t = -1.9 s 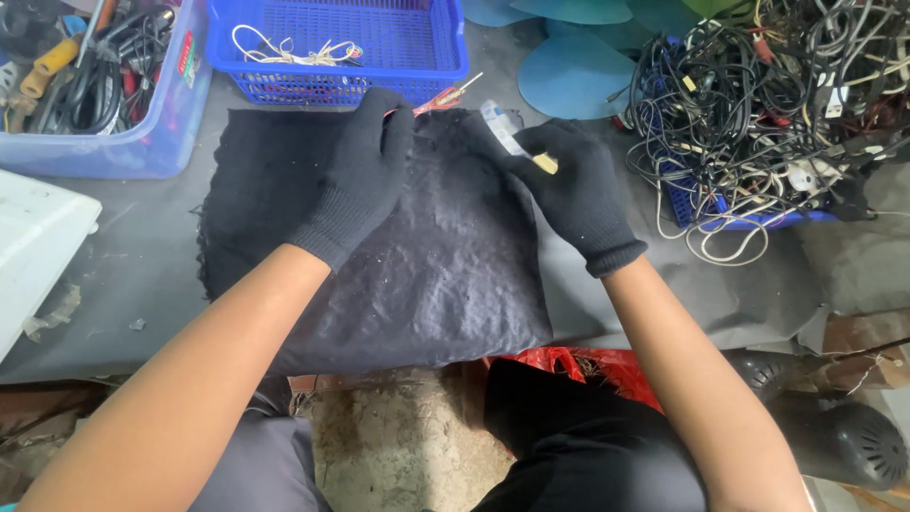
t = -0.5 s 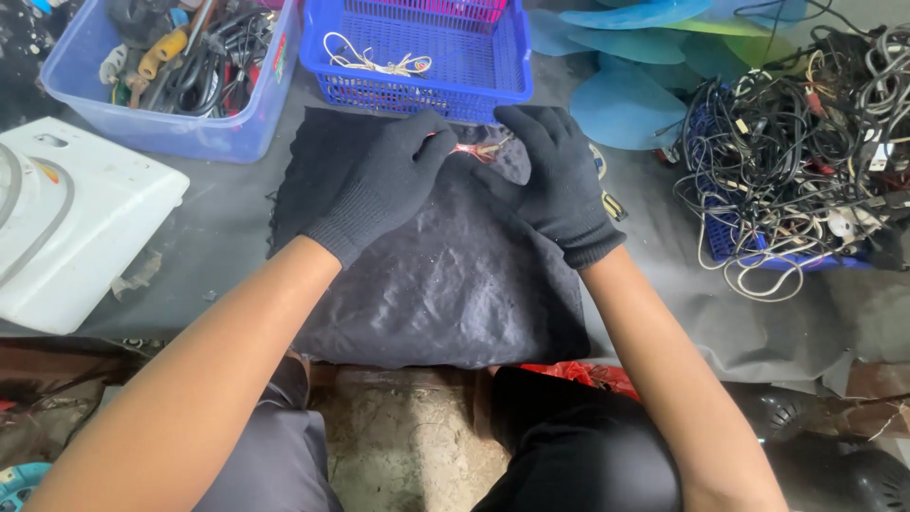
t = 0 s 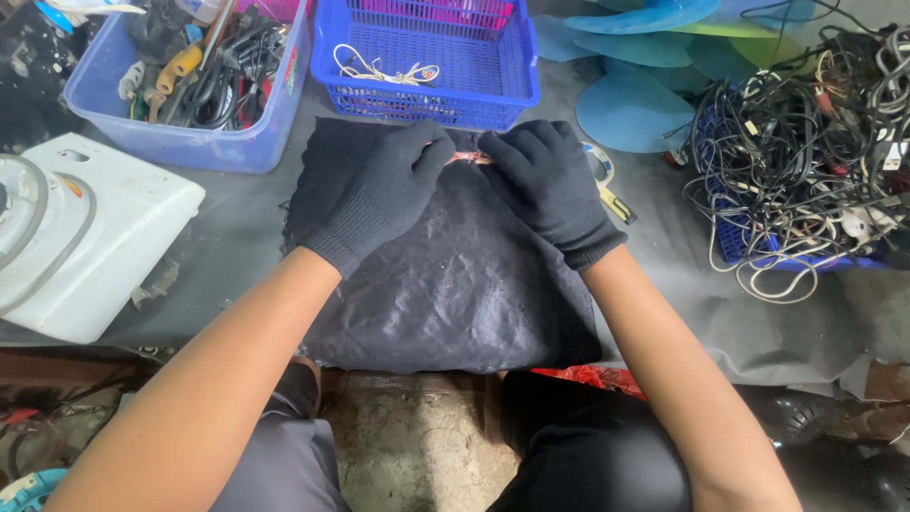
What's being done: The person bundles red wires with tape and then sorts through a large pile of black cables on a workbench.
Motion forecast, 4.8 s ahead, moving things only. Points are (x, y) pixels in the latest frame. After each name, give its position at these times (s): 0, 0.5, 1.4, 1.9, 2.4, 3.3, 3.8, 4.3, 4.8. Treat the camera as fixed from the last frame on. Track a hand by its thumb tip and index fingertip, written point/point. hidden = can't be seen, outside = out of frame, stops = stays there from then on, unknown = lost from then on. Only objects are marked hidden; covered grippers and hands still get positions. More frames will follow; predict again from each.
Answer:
red wire bundle: (466, 156) (479, 158) (481, 159) (463, 157) (450, 135) hidden hidden hidden (369, 69)
left hand: (448, 141)/(442, 159) (471, 158)/(460, 162) (470, 168)/(459, 153) (470, 168)/(462, 153) (455, 150)/(440, 122) (394, 141)/(366, 65) (384, 142)/(365, 61) (383, 138)/(371, 58) (437, 145)/(419, 75)
right hand: (483, 167)/(482, 138) (487, 161)/(482, 142) (485, 165)/(481, 145) (475, 169)/(476, 145) (467, 161)/(465, 136) (367, 91)/(355, 83) (384, 103)/(367, 85) (380, 98)/(351, 63) (429, 119)/(419, 65)

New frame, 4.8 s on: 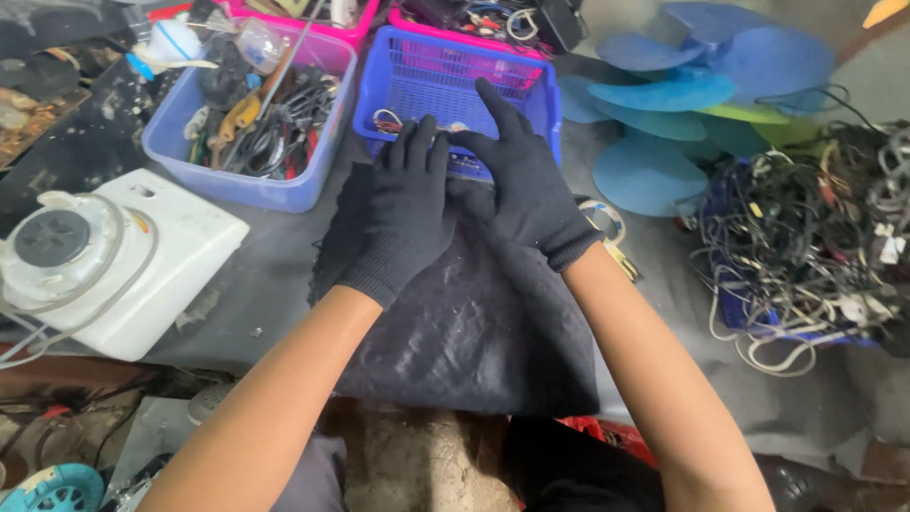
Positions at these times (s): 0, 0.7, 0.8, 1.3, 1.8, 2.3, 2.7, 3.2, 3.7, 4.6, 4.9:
gray cable with plug: hidden hidden hidden hidden hidden (702, 215) (699, 214) (694, 212) (686, 211) (826, 213) (897, 205)
left hand: (454, 200)/(444, 135) (641, 239)/(654, 176) (662, 253)/(682, 194) (690, 252)/(705, 204) (802, 218)/(804, 177) (691, 178)/(691, 198) (715, 229)/(662, 247) (713, 203)/(718, 182) (697, 196)/(700, 211) (709, 230)/(674, 190) (688, 209)/(654, 242)
right hand: (449, 187)/(445, 133) (729, 182)/(735, 149) (734, 167)/(764, 165) (794, 194)/(790, 197) (786, 200)/(799, 193) (726, 253)/(751, 206) (679, 220)/(757, 168) (723, 248)/(718, 209) (782, 245)/(793, 239) (815, 242)/(814, 252) (889, 240)/(896, 231)

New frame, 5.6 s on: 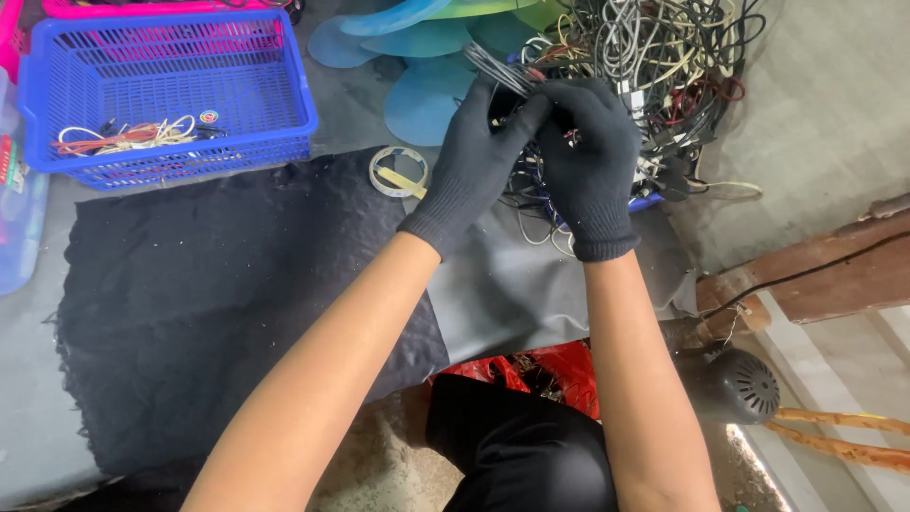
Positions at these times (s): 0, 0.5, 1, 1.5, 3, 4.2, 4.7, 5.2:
gray cable with plug: (505, 74) (478, 95) (455, 103) (461, 97) (493, 85) (454, 90) (455, 81) (449, 68)
left hand: (540, 98)/(532, 83) (470, 102)/(492, 109) (451, 94)/(446, 113) (472, 69)/(471, 107) (517, 87)/(503, 82) (461, 94)/(461, 102) (437, 51)/(413, 79) (479, 97)/(424, 85)
right hand: (550, 115)/(536, 97) (532, 132)/(542, 78) (529, 123)/(536, 66) (562, 106)/(555, 96) (521, 123)/(541, 113) (642, 73)/(677, 31) (539, 97)/(568, 90) (564, 112)/(568, 101)

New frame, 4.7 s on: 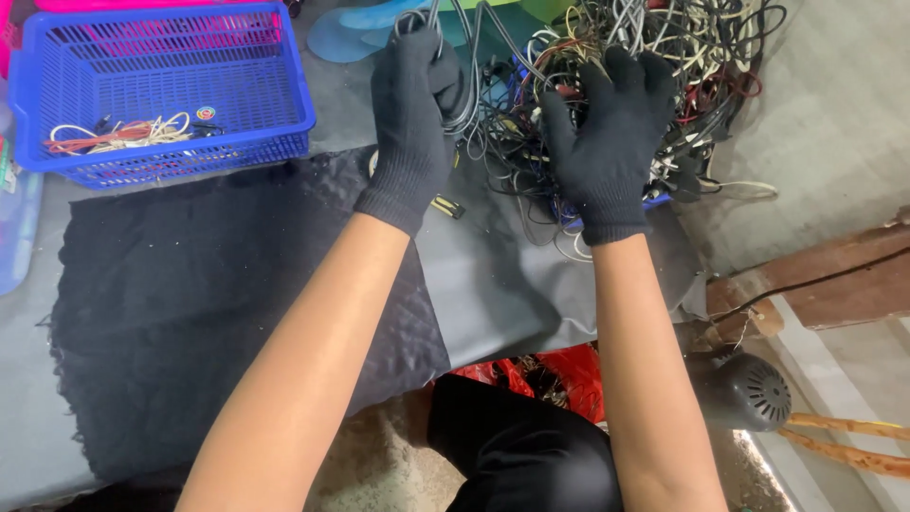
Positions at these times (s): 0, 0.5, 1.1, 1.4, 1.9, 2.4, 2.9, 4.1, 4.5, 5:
gray cable with plug: (458, 78) (451, 64) (519, 72) (488, 69) (429, 62) (417, 70) (378, 76) (381, 104) (372, 105) (375, 108)
left hand: (438, 46)/(414, 75) (482, 95)/(425, 82) (568, 75)/(567, 96) (511, 51)/(501, 94) outside/(390, 66) outside/(377, 70) outside/(379, 82) (390, 103)/(431, 82) (386, 112)/(420, 97) (381, 126)/(411, 112)
right hand: (546, 94)/(577, 87) (572, 109)/(576, 98) (548, 108)/(554, 111) (513, 137)/(530, 100) (549, 140)/(549, 90) (565, 96)/(568, 53) (475, 85)/(462, 119) (421, 117)/(419, 114) (469, 90)/(467, 121) (645, 34)/(635, 22)

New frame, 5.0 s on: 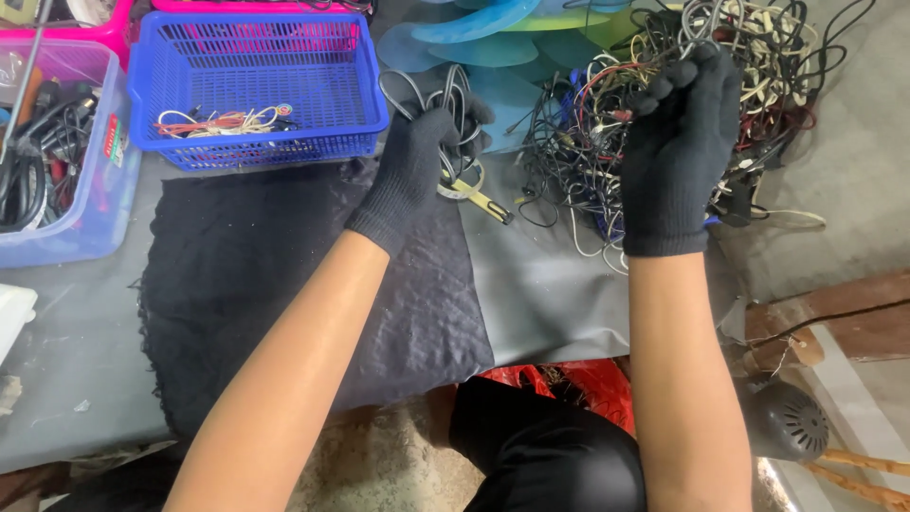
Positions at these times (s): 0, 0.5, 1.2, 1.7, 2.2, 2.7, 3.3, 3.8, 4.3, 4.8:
gray cable with plug: (451, 117) (446, 117) (443, 128) (370, 145) (291, 198) (306, 192) (316, 198) (308, 201) (302, 196) (298, 184)
left hand: (455, 133)/(483, 122) (448, 139)/(478, 124) (459, 152)/(494, 148) (380, 163)/(388, 144) (273, 159)/(304, 174) (323, 183)/(337, 173) (273, 157)/(288, 178) (280, 185)/(261, 216) (313, 167)/(309, 118) (284, 118)/(303, 110)
right hand: (716, 65)/(707, 53) (716, 9)/(723, 45) (516, 57)/outside (391, 147)/(392, 167) (348, 150)/(367, 192) (324, 171)/(339, 194) (371, 142)/(370, 173) (375, 164)/(368, 177) (347, 147)/(348, 182) (312, 200)/(315, 196)

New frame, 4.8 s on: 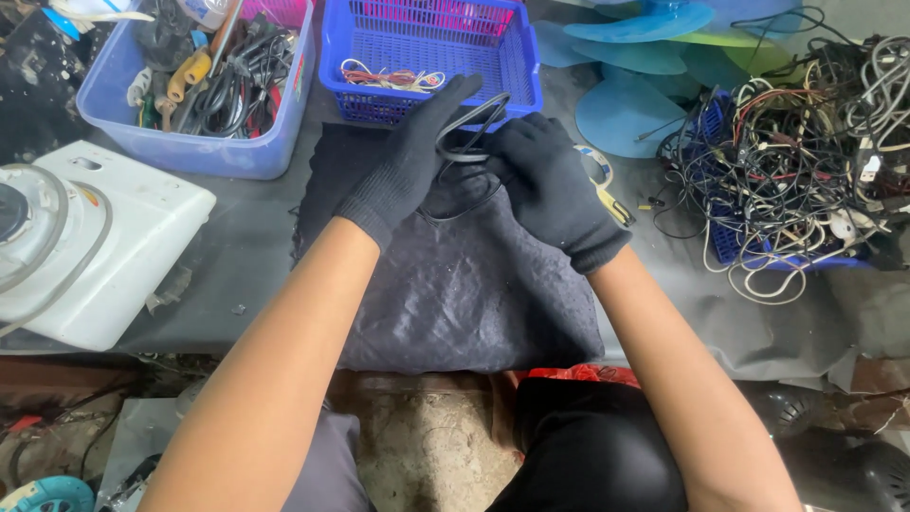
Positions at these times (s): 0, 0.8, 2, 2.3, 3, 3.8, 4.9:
gray cable with plug: (469, 145) (477, 132) (463, 135) (469, 134) (461, 134) (487, 172) (485, 119)
left hand: (475, 81)/(484, 78) (461, 112)/(484, 118) (458, 80)/(468, 84) (474, 85)/(476, 111) (456, 71)/(463, 98) (499, 151)/(462, 136) (460, 124)/(464, 126)
right hand: (489, 160)/(485, 159) (485, 154)/(472, 149) (477, 147)/(486, 157) (475, 146)/(475, 147) (458, 172)/(453, 164) (512, 161)/(509, 158) (511, 124)/(485, 111)

